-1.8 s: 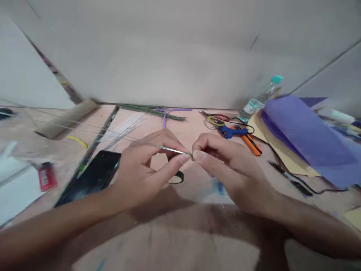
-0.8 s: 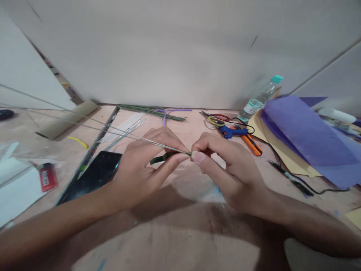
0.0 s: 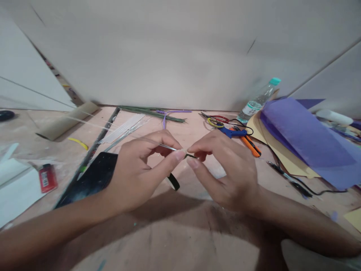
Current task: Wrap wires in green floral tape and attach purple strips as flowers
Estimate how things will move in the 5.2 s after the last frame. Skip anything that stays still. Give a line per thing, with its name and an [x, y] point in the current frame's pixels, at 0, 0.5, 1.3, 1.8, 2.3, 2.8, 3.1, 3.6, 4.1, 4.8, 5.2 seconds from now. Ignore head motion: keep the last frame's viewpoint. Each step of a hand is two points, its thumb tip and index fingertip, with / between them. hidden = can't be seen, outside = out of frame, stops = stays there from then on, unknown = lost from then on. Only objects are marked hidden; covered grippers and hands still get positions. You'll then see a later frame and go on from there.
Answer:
bunch of long silver wires: [124, 134] [125, 131] [126, 126] [128, 132] [129, 129] [129, 125] [128, 124] [128, 136] [130, 137] [129, 120] [128, 120]
green floral tape roll: [173, 181] [167, 180] [176, 183] [177, 182] [170, 185] [166, 185] [176, 183] [169, 182] [174, 181] [179, 177] [168, 162]
left hand: [183, 151]/[183, 161] [186, 152]/[185, 160] [181, 155]/[186, 168] [183, 156]/[186, 171] [183, 156]/[188, 170] [180, 149]/[182, 170] [180, 148]/[182, 166] [187, 159]/[188, 170] [186, 162]/[186, 177] [187, 156]/[190, 161] [185, 157]/[189, 160]
right hand: [192, 158]/[191, 158] [195, 154]/[190, 158] [193, 163]/[193, 167] [190, 162]/[196, 168] [194, 164]/[196, 169] [190, 161]/[191, 167] [193, 155]/[194, 165] [189, 162]/[190, 166] [193, 164]/[194, 171] [194, 156]/[193, 169] [192, 154]/[202, 177]

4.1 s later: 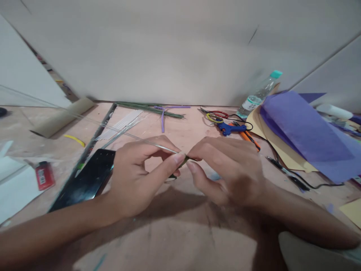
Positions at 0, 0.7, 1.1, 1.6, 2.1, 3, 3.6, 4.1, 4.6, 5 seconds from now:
bunch of long silver wires: [124, 132] [122, 114] [122, 115] [121, 115] [123, 113] [120, 117] [121, 120] [123, 106] [123, 120] [124, 109]
green floral tape roll: [170, 177] [176, 173] [164, 157] [172, 180] [176, 169] [165, 180] [165, 166] [171, 171] [176, 160] [166, 168]
left hand: [183, 157]/[183, 173] [184, 151]/[188, 157] [183, 152]/[186, 156] [179, 151]/[179, 160] [185, 154]/[186, 158] [178, 149]/[179, 157] [185, 154]/[187, 152] [181, 143]/[180, 151] [184, 151]/[183, 153] [185, 151]/[183, 153]
right hand: [190, 160]/[192, 166] [191, 151]/[191, 165] [189, 149]/[200, 173] [190, 154]/[189, 158] [191, 150]/[192, 160] [191, 154]/[188, 157] [189, 150]/[197, 170] [189, 151]/[189, 151] [187, 153]/[191, 166] [187, 151]/[196, 171]

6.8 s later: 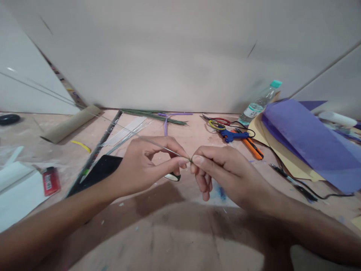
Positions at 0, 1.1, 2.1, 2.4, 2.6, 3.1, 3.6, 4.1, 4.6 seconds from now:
bunch of long silver wires: [127, 130] [133, 124] [132, 128] [135, 126] [135, 128] [131, 124] [128, 128] [132, 131] [135, 132]
green floral tape roll: [172, 176] [168, 185] [177, 180] [172, 176] [181, 174] [178, 174] [169, 167] [169, 179] [171, 169]
left hand: [186, 160]/[187, 164] [190, 161]/[187, 173] [188, 160]/[188, 162] [188, 161]/[190, 161] [190, 164]/[194, 164] [186, 160]/[184, 167] [182, 156]/[175, 171] [184, 157]/[185, 164] [187, 166]/[189, 165]
right hand: [192, 158]/[197, 179] [200, 167]/[201, 180] [198, 165]/[201, 178] [201, 166]/[201, 178] [200, 167]/[201, 180] [202, 161]/[201, 173] [196, 159]/[200, 177] [198, 161]/[196, 169] [199, 166]/[195, 175]

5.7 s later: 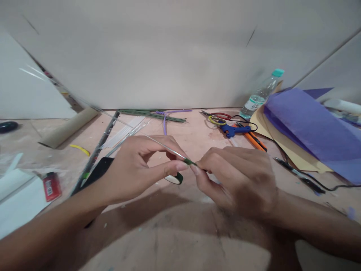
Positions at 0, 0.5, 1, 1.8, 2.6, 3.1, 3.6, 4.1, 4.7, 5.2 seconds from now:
bunch of long silver wires: [129, 126] [129, 118] [130, 118] [131, 119] [132, 123] [132, 126] [130, 131] [130, 131] [129, 122] [130, 126]
green floral tape roll: [174, 178] [171, 173] [172, 173] [172, 181] [175, 172] [170, 171] [167, 171] [168, 170] [164, 174] [160, 173]
left hand: [189, 165]/[188, 166] [185, 161]/[184, 164] [190, 163]/[184, 164] [190, 165]/[187, 171] [185, 164]/[184, 168] [187, 171]/[187, 171] [189, 173]/[191, 170] [187, 171]/[188, 170] [190, 165]/[187, 169] [193, 170]/[188, 172]
right hand: [198, 165]/[205, 178] [196, 165]/[202, 177] [197, 165]/[195, 176] [191, 172]/[201, 193] [199, 166]/[202, 176] [198, 171]/[198, 181] [200, 172]/[194, 182] [190, 174]/[199, 192] [197, 167]/[194, 176] [190, 170]/[199, 194]

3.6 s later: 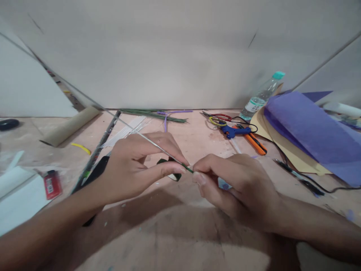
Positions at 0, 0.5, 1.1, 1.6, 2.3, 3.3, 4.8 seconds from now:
bunch of long silver wires: [134, 130] [134, 130] [133, 121] [134, 125] [137, 126] [136, 122] [134, 126]
green floral tape roll: [170, 169] [171, 169] [167, 173] [163, 171] [173, 173] [174, 175] [160, 169]
left hand: [192, 172]/[193, 169] [190, 170]/[190, 169] [192, 164]/[189, 168] [195, 169]/[190, 171] [189, 161]/[189, 165] [193, 164]/[194, 170] [195, 166]/[189, 169]
right hand: [201, 172]/[196, 182] [192, 174]/[201, 192] [198, 166]/[196, 175] [192, 169]/[200, 193] [199, 167]/[198, 174] [201, 168]/[201, 185] [191, 166]/[202, 192]

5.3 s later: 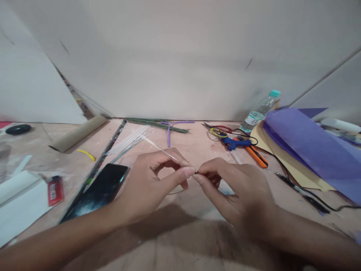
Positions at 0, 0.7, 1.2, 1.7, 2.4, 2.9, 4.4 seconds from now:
bunch of long silver wires: [147, 139] [148, 145] [150, 139] [151, 136] [151, 136] [153, 138] [153, 130]
green floral tape roll: [174, 187] [173, 197] [170, 170] [167, 170] [167, 175] [170, 182] [171, 180]
left hand: [197, 169]/[192, 178] [194, 175]/[193, 183] [191, 167]/[191, 173] [190, 169]/[192, 172] [192, 171]/[190, 177] [191, 169]/[191, 176] [188, 166]/[185, 177]
right hand: [199, 178]/[199, 182] [203, 177]/[202, 182] [205, 175]/[205, 184] [197, 173]/[204, 192] [201, 180]/[201, 188] [199, 178]/[200, 196] [193, 182]/[193, 184]

